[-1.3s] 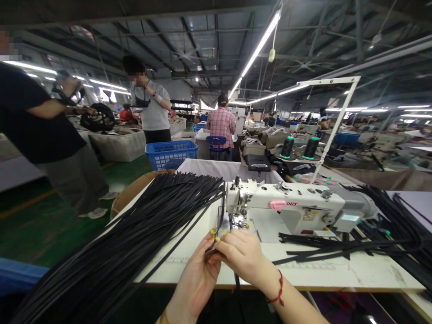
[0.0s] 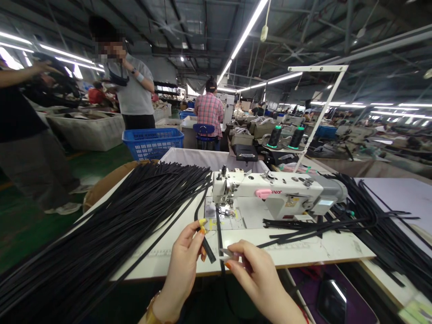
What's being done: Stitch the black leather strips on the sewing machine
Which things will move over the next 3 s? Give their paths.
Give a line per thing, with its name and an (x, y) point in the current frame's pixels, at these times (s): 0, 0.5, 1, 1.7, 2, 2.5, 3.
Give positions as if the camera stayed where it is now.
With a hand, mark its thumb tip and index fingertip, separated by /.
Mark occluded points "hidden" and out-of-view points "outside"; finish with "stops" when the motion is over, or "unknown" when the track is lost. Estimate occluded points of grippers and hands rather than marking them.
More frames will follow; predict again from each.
black leather strip: (198, 216) (201, 218) (206, 224) (209, 224) (209, 224) (209, 223) (200, 220)
small metal thread snips: (229, 255) (233, 259) (245, 249) (232, 251) (231, 251) (241, 247) (237, 249)
left hand: (204, 230)/(203, 223) (210, 237)/(208, 226) (224, 260)/(231, 258) (224, 251)/(230, 248) (226, 252)/(233, 250) (225, 252)/(229, 249) (211, 254)/(215, 241)
right hand: (229, 261)/(229, 257) (223, 261)/(223, 248) (240, 255)/(238, 244) (235, 256)/(231, 249) (232, 256)/(230, 248) (241, 250)/(240, 247) (234, 253)/(233, 247)

